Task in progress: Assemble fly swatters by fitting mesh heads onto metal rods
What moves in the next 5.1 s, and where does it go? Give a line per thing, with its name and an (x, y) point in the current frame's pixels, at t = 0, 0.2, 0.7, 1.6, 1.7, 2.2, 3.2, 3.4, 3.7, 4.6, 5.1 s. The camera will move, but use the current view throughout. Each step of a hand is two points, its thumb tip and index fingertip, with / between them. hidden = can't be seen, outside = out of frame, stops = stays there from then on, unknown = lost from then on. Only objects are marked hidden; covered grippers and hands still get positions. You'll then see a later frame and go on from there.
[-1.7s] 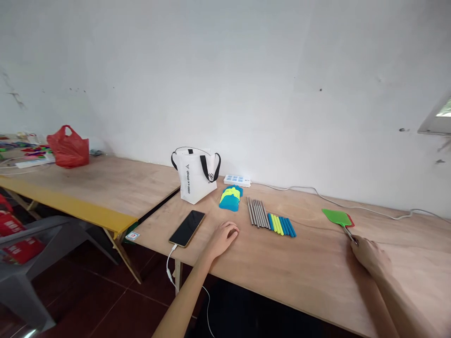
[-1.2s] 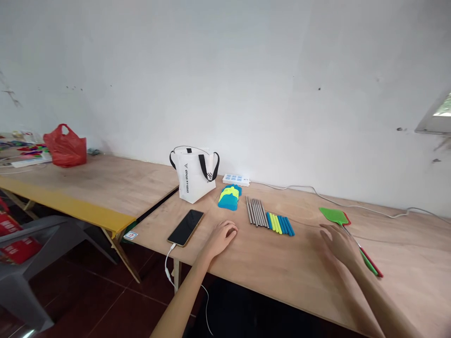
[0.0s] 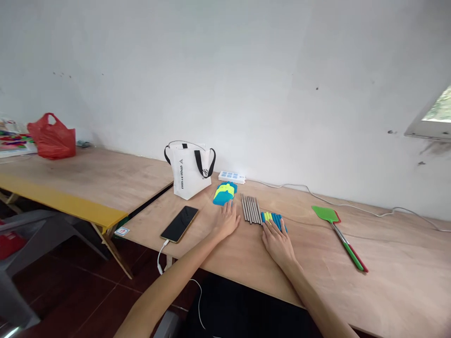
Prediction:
blue mesh swatter head: (223, 198) (224, 198) (226, 197) (226, 198) (227, 199) (227, 222) (207, 222) stops
yellow mesh swatter head: hidden hidden (226, 190) (225, 191) (226, 191) (230, 214) (220, 218) stops
blue handle grip: (264, 218) (266, 222) (269, 234) (268, 234) (268, 234) (273, 241) (293, 244) stops
yellow handle grip: (267, 217) (270, 221) (273, 233) (273, 233) (272, 234) (277, 242) (296, 241) stops
metal rod: hidden hidden hidden hidden hidden hidden hidden hidden (241, 203) (245, 233) (264, 257)
metal rod: hidden hidden hidden hidden hidden hidden hidden hidden (243, 203) (247, 232) (256, 248)
left hand: (239, 217)/(237, 205) (235, 208)/(230, 195) (232, 201)/(219, 188) (229, 203)/(220, 188) (229, 205)/(221, 189) (226, 231)/(228, 211) (251, 218)/(252, 213) (248, 216)/(249, 214) (245, 218)/(245, 217) (258, 257)/(258, 252) (257, 250)/(259, 250)
right hand: (266, 233)/(261, 225) (267, 240)/(262, 231) (270, 256)/(262, 243) (270, 254)/(263, 243) (270, 254)/(263, 244) (276, 251)/(272, 252) (295, 253)/(290, 245) (293, 253)/(288, 244) stops

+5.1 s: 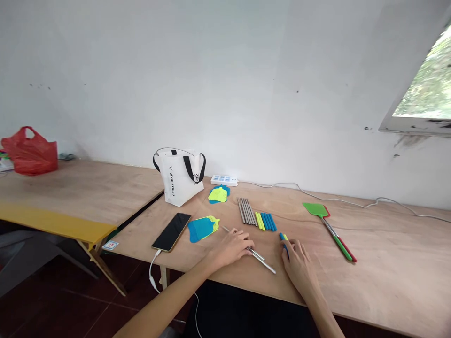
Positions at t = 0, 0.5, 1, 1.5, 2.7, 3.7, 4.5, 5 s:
yellow handle grip: (286, 238) (286, 238) (285, 238) (287, 238) (287, 247) (287, 247) (287, 247) (284, 238)
metal rod: (258, 258) (248, 244) (248, 250) (248, 250) (240, 247) (241, 248) (240, 249) (246, 248)
metal rod: (250, 250) (248, 241) (245, 243) (245, 243) (240, 244) (240, 244) (239, 245) (245, 245)
bunch of metal rods: (247, 211) (247, 211) (246, 207) (244, 205) (235, 206) stops
bunch of blue and yellow grips: (266, 222) (266, 222) (266, 222) (266, 222) (268, 222) (261, 215) (256, 216) (256, 216)
left hand: (252, 252)/(253, 251) (241, 245)/(253, 241) (255, 228)/(255, 218) (250, 221)/(252, 214) (267, 225)/(264, 212) (266, 224)/(267, 219) (238, 249)/(240, 240) (240, 247)/(241, 245)
right hand: (286, 252)/(280, 242) (286, 252)/(280, 244) (286, 251)/(280, 242) (283, 249)/(279, 242) (259, 258)/(245, 247) (260, 259)/(246, 248) (263, 256)/(249, 247) (272, 248)/(266, 242)

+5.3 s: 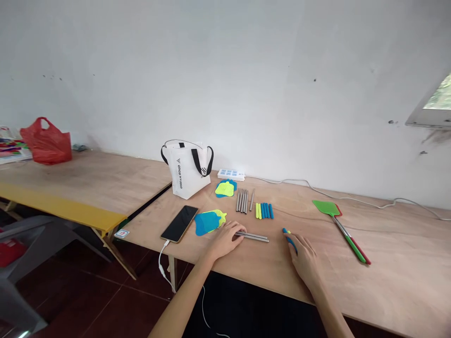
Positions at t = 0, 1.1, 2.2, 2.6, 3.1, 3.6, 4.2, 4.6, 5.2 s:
blue handle grip: (290, 241) (290, 244) (276, 248) (268, 250) stops
yellow handle grip: (289, 232) (291, 236) (291, 236) (291, 236) (289, 240) (287, 239) (274, 244) (264, 246) (268, 244)
metal rod: (250, 238) (253, 242) (255, 243) (249, 246) stops
left hand: (243, 237)/(247, 235) (250, 240)/(248, 241) (253, 243)/(252, 244) (256, 246)/(253, 247) (253, 240)/(248, 238) (253, 239)/(247, 241) (252, 237)/(247, 240) (255, 243)/(250, 244) (258, 247)/(253, 241)
right hand: (291, 244)/(284, 235) (287, 242)/(286, 240) (274, 248)/(268, 245) (267, 250)/(261, 245) (291, 242)/(290, 239) (291, 242)/(287, 240) (281, 246)/(274, 241) (269, 249)/(266, 249) (273, 246)/(268, 244)

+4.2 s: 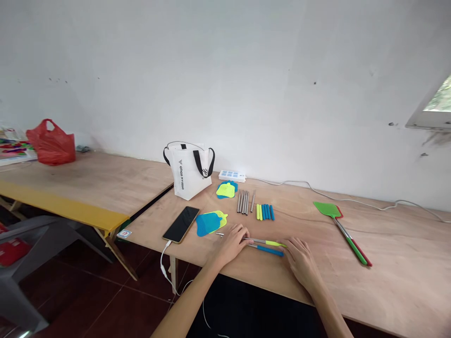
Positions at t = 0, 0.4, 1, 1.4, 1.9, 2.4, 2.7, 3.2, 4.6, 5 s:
yellow handle grip: (275, 244) (265, 246) (269, 244) (272, 244) (269, 246) (267, 241) (267, 240) stops
left hand: (253, 238)/(248, 241) (256, 244)/(251, 245) (259, 248)/(254, 242) (255, 257)/(253, 249) (255, 248)/(254, 247) (255, 244)/(255, 245) (253, 242)/(255, 244) (252, 242)/(252, 242) (247, 241)/(251, 239) (248, 241)/(252, 238)
right hand: (282, 247)/(275, 243) (270, 250)/(266, 250) (274, 247)/(269, 245) (276, 246)/(272, 248) (276, 246)/(268, 243) (270, 250)/(265, 246) (273, 248)/(266, 245) (273, 248)/(265, 241) (273, 248)/(274, 239) (273, 248)/(272, 237)

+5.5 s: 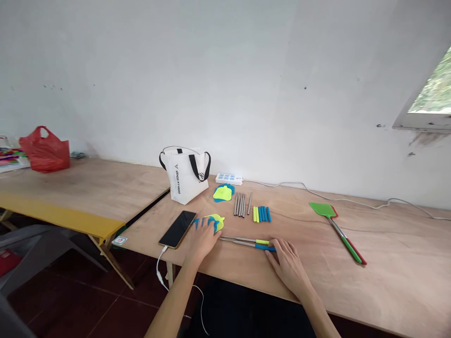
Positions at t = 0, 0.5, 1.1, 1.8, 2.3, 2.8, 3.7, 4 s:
blue mesh swatter head: (206, 223) (213, 227) (217, 210) (229, 217) (226, 219) (233, 228) (239, 246) (238, 248)
blue handle grip: (265, 248) (262, 259) (294, 256) (298, 262) (298, 260) (303, 271) (309, 269) (310, 269)
metal rod: (238, 242) (238, 246) (248, 240) (260, 232) (255, 236) (258, 244) (262, 255) (262, 255)
left hand: (220, 231)/(218, 226) (214, 237)/(207, 218) (216, 210)/(214, 211) (225, 211)/(223, 218) (225, 213)/(221, 218) (235, 225)/(231, 229) (248, 231)/(241, 235) (248, 231)/(241, 235)
right hand: (269, 251)/(267, 247) (260, 257)/(254, 254) (269, 251)/(260, 242) (274, 246)/(268, 240) (271, 249)/(264, 239) (267, 252)/(260, 243) (271, 257)/(261, 259) (268, 256)/(262, 261)

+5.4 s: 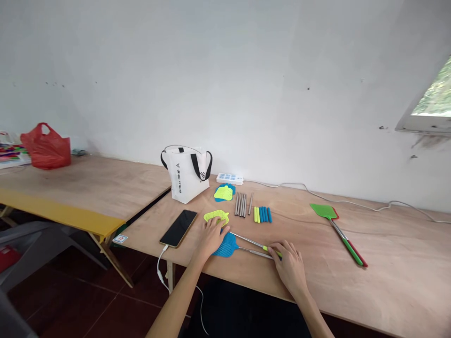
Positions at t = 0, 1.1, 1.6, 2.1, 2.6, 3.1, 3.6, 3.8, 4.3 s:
yellow mesh swatter head: (216, 219) (221, 221) (219, 220) (220, 215) (224, 206) (225, 205) (232, 217) (233, 219) (229, 219)
yellow handle grip: (272, 251) (269, 257) (275, 256) (270, 255) (265, 253) (282, 250) (288, 257) (288, 258) (299, 260)
metal rod: (246, 239) (241, 262) (249, 261) (243, 258) (238, 252) (262, 226) (262, 230) (263, 231) (259, 233)
left hand: (227, 227)/(227, 223) (224, 227)/(219, 218) (225, 226)/(222, 221) (212, 221)/(216, 217) (216, 213)/(221, 204) (227, 214)/(218, 198) (234, 217)/(233, 214) (236, 219)/(235, 216) (233, 220)/(232, 217)
right hand: (271, 247)/(269, 250) (263, 256)/(262, 259) (272, 257)/(269, 259) (271, 254)/(266, 257) (272, 255)/(256, 246) (276, 247)/(269, 236) stops

